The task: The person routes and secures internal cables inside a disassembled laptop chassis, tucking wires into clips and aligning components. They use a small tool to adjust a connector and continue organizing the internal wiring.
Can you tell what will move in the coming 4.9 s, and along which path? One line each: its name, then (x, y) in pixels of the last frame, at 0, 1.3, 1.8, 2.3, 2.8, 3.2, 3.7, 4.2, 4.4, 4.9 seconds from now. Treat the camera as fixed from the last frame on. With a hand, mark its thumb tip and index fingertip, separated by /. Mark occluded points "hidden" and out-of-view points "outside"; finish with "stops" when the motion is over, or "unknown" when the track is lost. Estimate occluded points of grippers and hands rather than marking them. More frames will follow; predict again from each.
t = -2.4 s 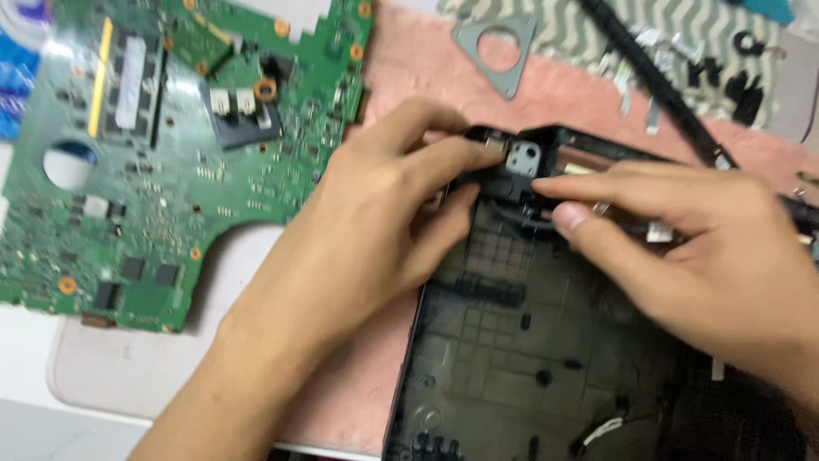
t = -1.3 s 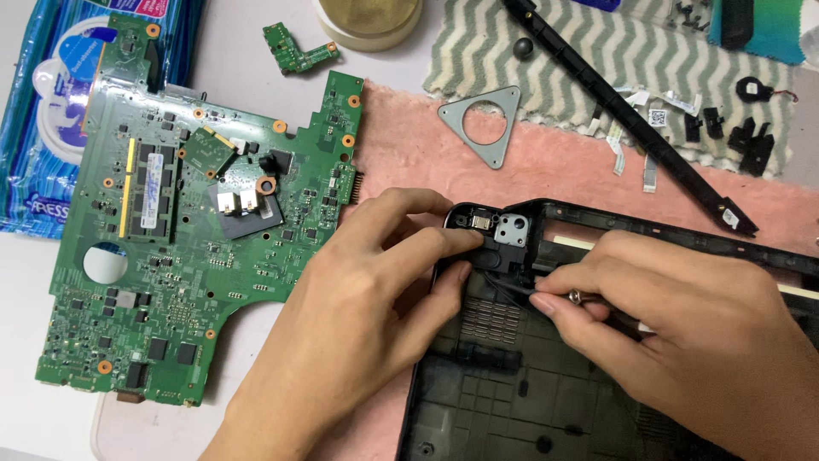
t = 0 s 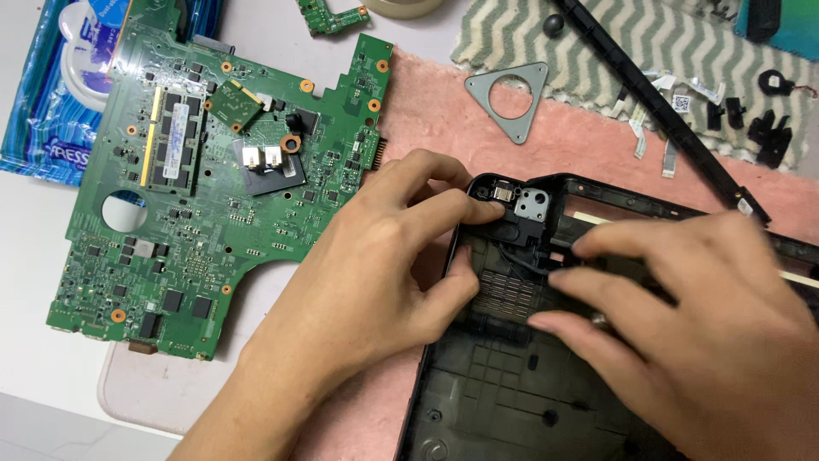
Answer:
small metal screwdriver: (601, 320) (594, 289) (650, 303) (652, 282) (596, 331) (586, 346) (580, 349) (557, 348) (542, 361) (564, 363)
black cable with red wires and white connector: (537, 269) (545, 279) (564, 280) (568, 274) (564, 280) (564, 280) (555, 272) (557, 274) (561, 278) (571, 276)
left hand: (466, 257)/(498, 215) (467, 249)/(491, 213) (467, 247)/(493, 208) (466, 245)/(483, 208) (467, 247)/(483, 211) (466, 245)/(484, 213) (467, 245)/(487, 208) (469, 247)/(488, 205) (469, 243)/(489, 209) (475, 241)/(496, 199)
right hand: (531, 312)/(556, 271) (570, 270)/(556, 255) (610, 284)/(597, 285) (615, 283)/(602, 284) (557, 327)/(544, 330) (546, 336)/(540, 343) (525, 312)/(510, 272) (513, 318)/(501, 267) (504, 334)/(484, 262) (540, 339)/(495, 259)

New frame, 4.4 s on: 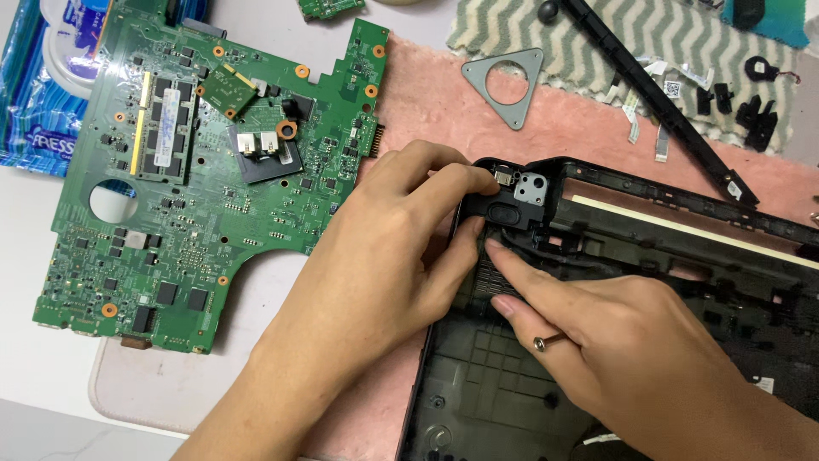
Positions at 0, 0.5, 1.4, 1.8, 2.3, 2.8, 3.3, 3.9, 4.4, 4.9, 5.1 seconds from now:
small metal screwdriver: (546, 342) (566, 345) (606, 341) (658, 331) (618, 310) (621, 309) (604, 317) (595, 309) (601, 376) (585, 339) (585, 337)
black cable with red wires and white connector: (563, 260) (571, 259) (561, 258) (564, 270) (551, 267) (550, 263) (540, 264) (539, 262) (561, 260) (550, 261) (549, 261)
left hand: (474, 226)/(493, 190) (480, 223)/(500, 180) (499, 224)/(494, 200) (506, 213)/(490, 214) (507, 209)/(490, 200) (519, 222)/(492, 197) (506, 228)/(490, 200) (493, 230)/(491, 206) (505, 247)/(486, 210) (515, 249)/(495, 199) (514, 249)/(494, 201)
right hand: (508, 318)/(486, 246) (542, 322)/(496, 245) (620, 320)/(558, 273) (609, 321)/(638, 296) (599, 298)/(577, 267) (602, 275)/(581, 266) (588, 287)/(553, 263) (588, 294)/(554, 255) (558, 406)/(541, 311) (586, 315)/(551, 280) (584, 315)/(552, 274)

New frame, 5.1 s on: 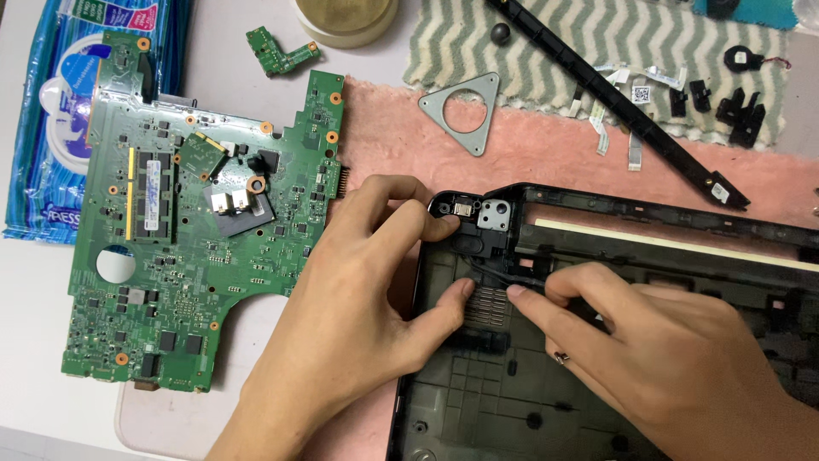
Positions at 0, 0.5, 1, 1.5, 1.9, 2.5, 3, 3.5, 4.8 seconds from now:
small metal screwdriver: (561, 357) (561, 357) (578, 345) (597, 332) (590, 354) (597, 343) (592, 347) (584, 329) hidden
left hand: (465, 285)/(442, 241) (463, 285)/(443, 241) (461, 286)/(441, 242) (460, 285)/(435, 246) (462, 270)/(439, 239) (465, 265)/(440, 239) (467, 263)/(432, 245) (473, 263)/(436, 242) (475, 277)/(433, 249)
right hand: (561, 334)/(524, 295) (582, 336)/(531, 298) (570, 309)/(534, 276) (610, 301)/(558, 266) (593, 321)/(543, 282) (558, 300)/(551, 280) (598, 321)/(569, 297) (575, 290)/(547, 276) (573, 312)/(521, 279)

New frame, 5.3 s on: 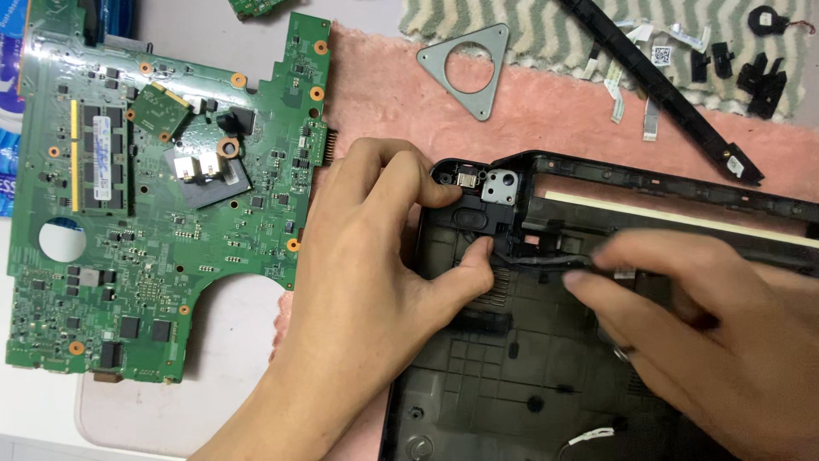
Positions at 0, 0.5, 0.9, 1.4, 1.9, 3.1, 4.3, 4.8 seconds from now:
small metal screwdriver: (622, 353) (609, 342) (607, 338) (616, 340) (616, 316) (586, 313) (587, 361) (668, 330)
black cable with red wires and white connector: (550, 261) (547, 260) (551, 258) (555, 254) (554, 254) (565, 253) (565, 264) (557, 261)
left hand: (482, 251)/(436, 222) (482, 252)/(434, 223) (480, 252)/(437, 217) (497, 258)/(446, 204) (497, 256)/(445, 203) (514, 263)/(444, 202) (512, 267)/(431, 158) (500, 268)/(437, 131)
right hand: (624, 319)/(590, 265) (604, 308)/(587, 274) (594, 301)/(595, 288) (606, 308)/(595, 279) (577, 268)/(581, 264) (558, 259)/(629, 319) (569, 320)/(549, 277) (634, 314)/(599, 238)

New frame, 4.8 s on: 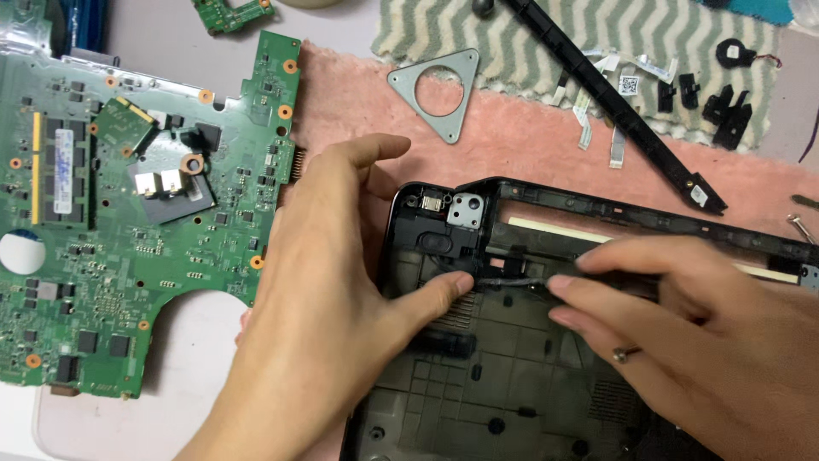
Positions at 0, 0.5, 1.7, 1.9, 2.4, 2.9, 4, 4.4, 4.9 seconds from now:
small metal screwdriver: (624, 355) hidden (657, 407) (658, 382) (659, 394) (633, 355) (608, 361) (612, 388) (599, 363)
black cable with red wires and white connector: (518, 283) (517, 278) (552, 292) (586, 309) (591, 316) (511, 266) (514, 247) (518, 249) (535, 263)
left hand: (462, 288)/(401, 151) (469, 279)/(404, 144) (489, 278)/(467, 206) (540, 326)/(550, 276) (597, 340)/(601, 322) (525, 286)/(496, 271) (525, 267)/(500, 239) (530, 270)/(506, 239) (549, 282)/(525, 261)
right hand: (596, 336)/(561, 261) (601, 343)/(511, 284) (591, 378)/(593, 348) (606, 376)/(612, 359) (589, 384)/(596, 343) (584, 328)/(573, 306) (597, 329)/(562, 298) (588, 352)/(556, 289) (602, 338)/(554, 281)

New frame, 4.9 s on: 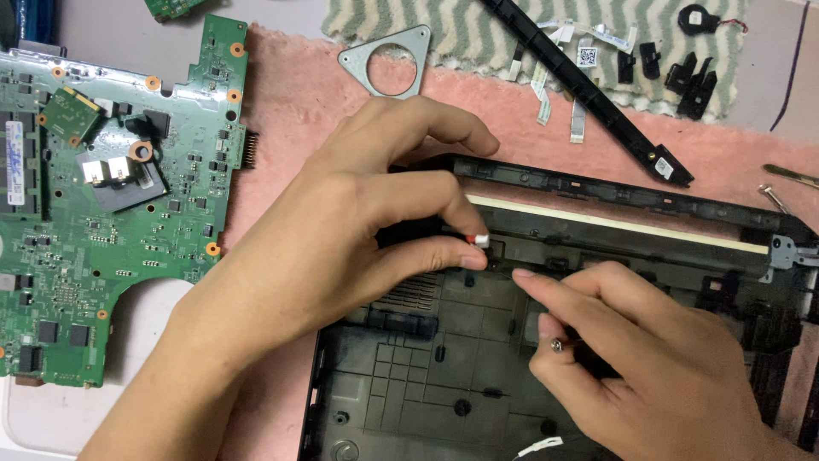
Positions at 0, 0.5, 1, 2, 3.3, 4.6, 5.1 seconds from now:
small metal screwdriver: (563, 344) (556, 348) (565, 331) (558, 333) (550, 322) (623, 339) (623, 327)
black cable with red wires and white connector: (476, 241) (485, 274) (510, 276) (483, 265) (524, 295) (510, 276) (516, 274)
left hand: (487, 258)/(468, 239) (502, 258)/(486, 263) (514, 260)/(501, 259) (499, 259)/(494, 265) (500, 267)/(464, 277) (474, 272)/(497, 158) (477, 273)/(504, 161)
right hand: (569, 320)/(516, 263) (566, 331)/(516, 285) (563, 314)/(529, 279) (554, 307)/(537, 274) (514, 323)/(522, 270) (558, 311)/(526, 273) (560, 296)/(533, 276)

